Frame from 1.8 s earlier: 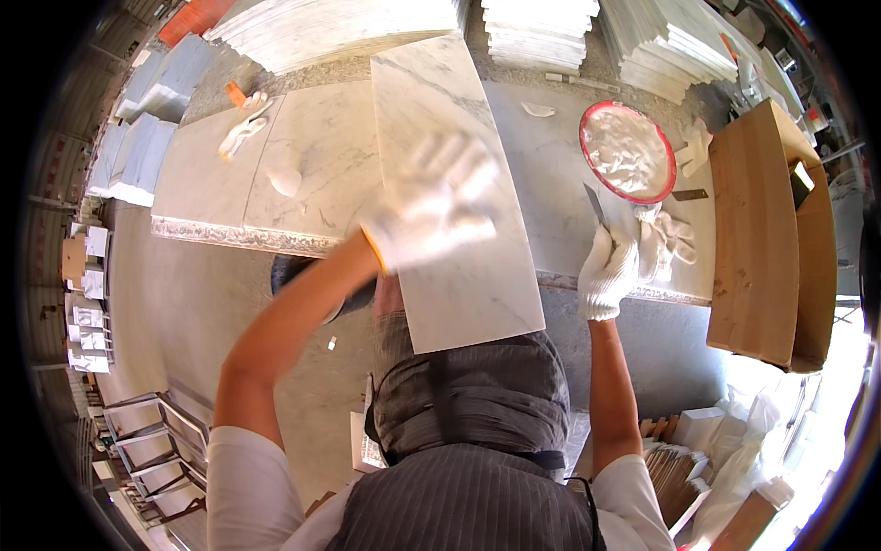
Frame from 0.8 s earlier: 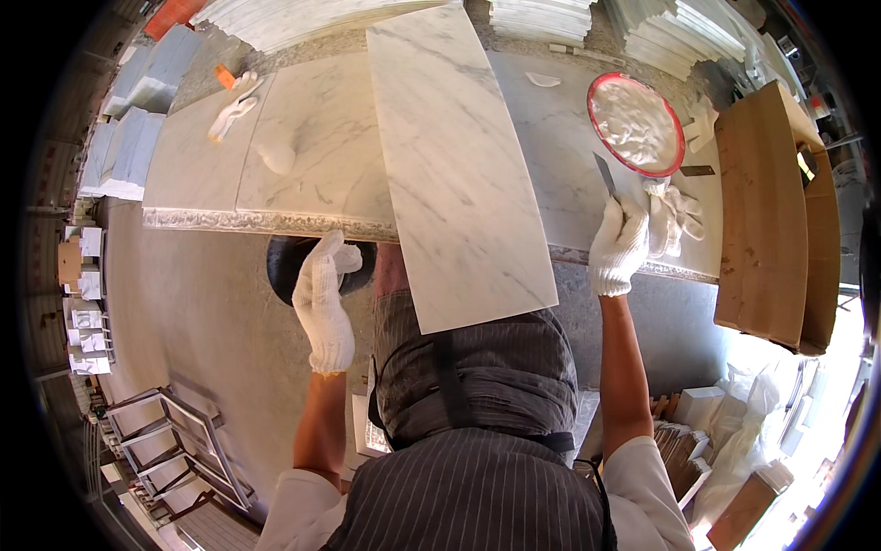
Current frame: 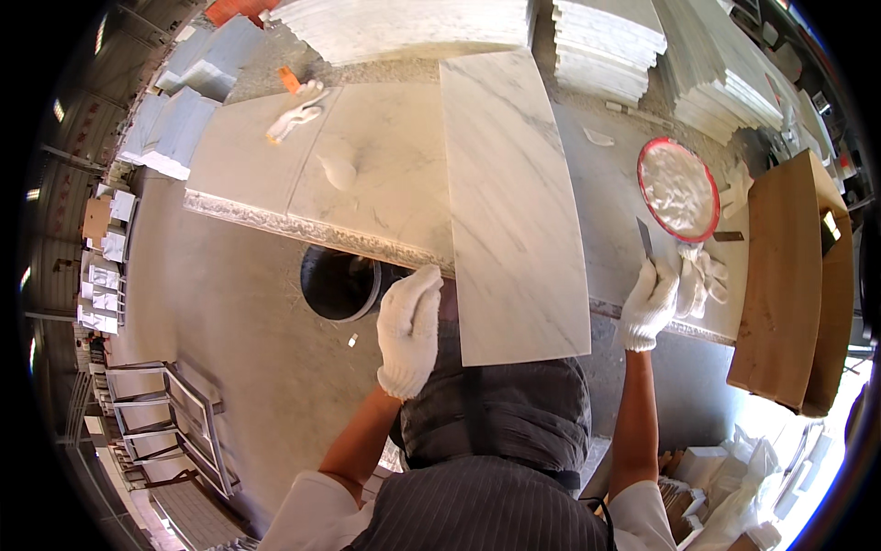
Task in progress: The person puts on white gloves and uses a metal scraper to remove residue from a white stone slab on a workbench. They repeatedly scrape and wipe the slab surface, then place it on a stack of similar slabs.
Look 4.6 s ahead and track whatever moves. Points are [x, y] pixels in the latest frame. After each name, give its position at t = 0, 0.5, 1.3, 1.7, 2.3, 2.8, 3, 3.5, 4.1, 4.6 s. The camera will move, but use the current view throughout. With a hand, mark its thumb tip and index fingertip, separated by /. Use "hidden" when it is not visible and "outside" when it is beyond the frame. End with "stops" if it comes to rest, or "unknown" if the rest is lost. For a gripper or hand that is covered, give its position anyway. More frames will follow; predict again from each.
white marble slab with grey veins: [513, 200] [513, 200] [513, 200] [513, 200] [509, 189] [494, 197] [492, 198] [493, 202] [483, 264] [482, 264]
flat metal scraper blade: [646, 241] [641, 244] [640, 247] [632, 304] [575, 306] [531, 325] [528, 327] [540, 312] [468, 435] [576, 355]
left hand: [435, 296]/[436, 274] [547, 274]/[555, 226] [583, 345]/[597, 269] [512, 369]/[520, 346] [460, 301]/[452, 279] [443, 269]/[445, 258] [427, 263]/[439, 258] [403, 256]/[445, 258] [407, 358]/[416, 347] [417, 361]/[415, 346]
right hand: [647, 267]/[652, 263] [645, 268]/[651, 263] [646, 269]/[651, 264] [630, 324]/[627, 318] [591, 331]/[594, 322] [560, 340]/[564, 327] [558, 341]/[561, 332] [559, 339]/[564, 324] [499, 450]/[496, 434] [581, 376]/[572, 370]

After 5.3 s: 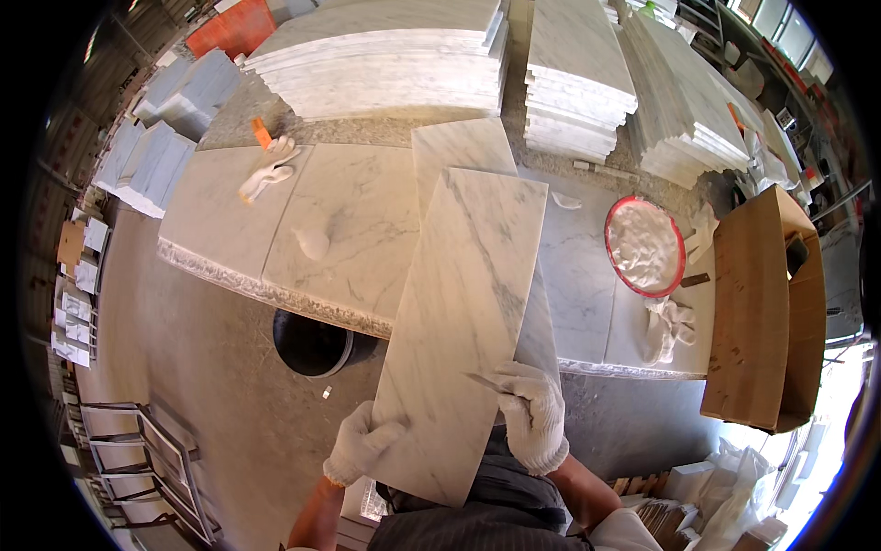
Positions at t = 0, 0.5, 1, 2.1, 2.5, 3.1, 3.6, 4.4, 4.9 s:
white marble slab with grey veins: [458, 324] [460, 325] [458, 326] [460, 320] [451, 343] [455, 338] [447, 349] stops
flat metal scraper blade: [486, 383] [487, 371] [488, 358] [465, 143] [457, 188] [402, 499] [626, 378] [613, 369] [606, 368]
left hand: [401, 427]/[397, 414] [399, 429]/[392, 420] [400, 428]/[393, 418] [408, 423]/[404, 410] [360, 394]/[396, 396] [355, 380]/[406, 376] [369, 347]/[413, 344] [413, 355]/[429, 340] [409, 370]/[421, 346]
right hand: [502, 395]/[508, 385] [490, 394]/[497, 385] [502, 381]/[507, 370] [484, 164]/[486, 158] [482, 213]/[485, 204] [436, 494]/[434, 485] [621, 406]/[605, 403] [610, 397]/[596, 395] [605, 396]/[592, 395]

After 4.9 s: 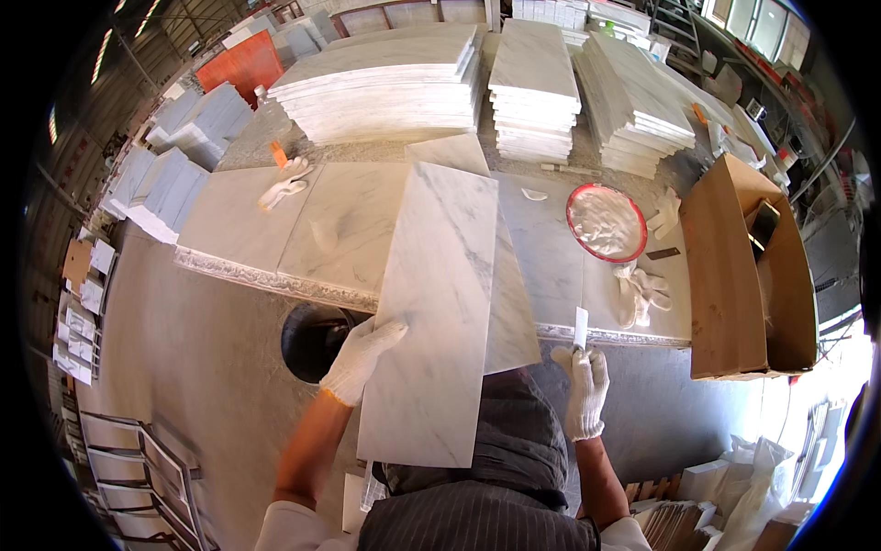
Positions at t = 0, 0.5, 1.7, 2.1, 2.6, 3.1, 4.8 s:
white marble slab with grey veins: [435, 306] [375, 310] [418, 308] [429, 294] [546, 182] [607, 106] [646, 98]
flat metal scraper blade: [581, 329] [567, 327] [646, 293] [675, 264] [667, 269] [661, 283] [656, 294]
left hand: [402, 327]/[413, 314] [350, 367]/[357, 344] [385, 361]/[395, 343] [393, 342]/[404, 323] [507, 183]/[510, 184] [585, 81]/[587, 99] [615, 67]/[587, 61]
right hand: [583, 355]/[572, 357] [573, 352]/[562, 355] [639, 319]/[637, 308] [671, 279]/[668, 276] [664, 287]/[665, 285] [659, 301]/[662, 300] [656, 312]/[660, 307]

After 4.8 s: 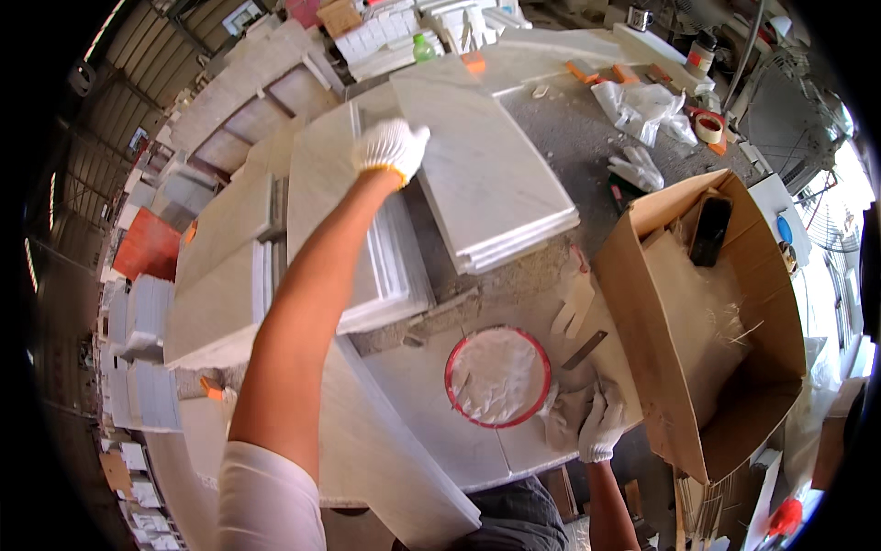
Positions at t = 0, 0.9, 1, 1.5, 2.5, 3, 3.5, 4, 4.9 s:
flat metal scraper blade: [596, 375] [615, 347] [632, 338] [533, 475] hidden hidden hidden hidden hidden
left hand: [431, 128]/[397, 137] [405, 450]/[383, 416] [468, 513]/[456, 472] [421, 526]/[393, 495] outside outside/[438, 547] [425, 535]/[404, 518] [396, 492]/[381, 476] [496, 530]/[503, 520]
right hand: [600, 397]/[605, 386] [616, 375]/[618, 365] [632, 369]/[635, 357] [536, 493]/[535, 481] [514, 486]/[513, 476] stops

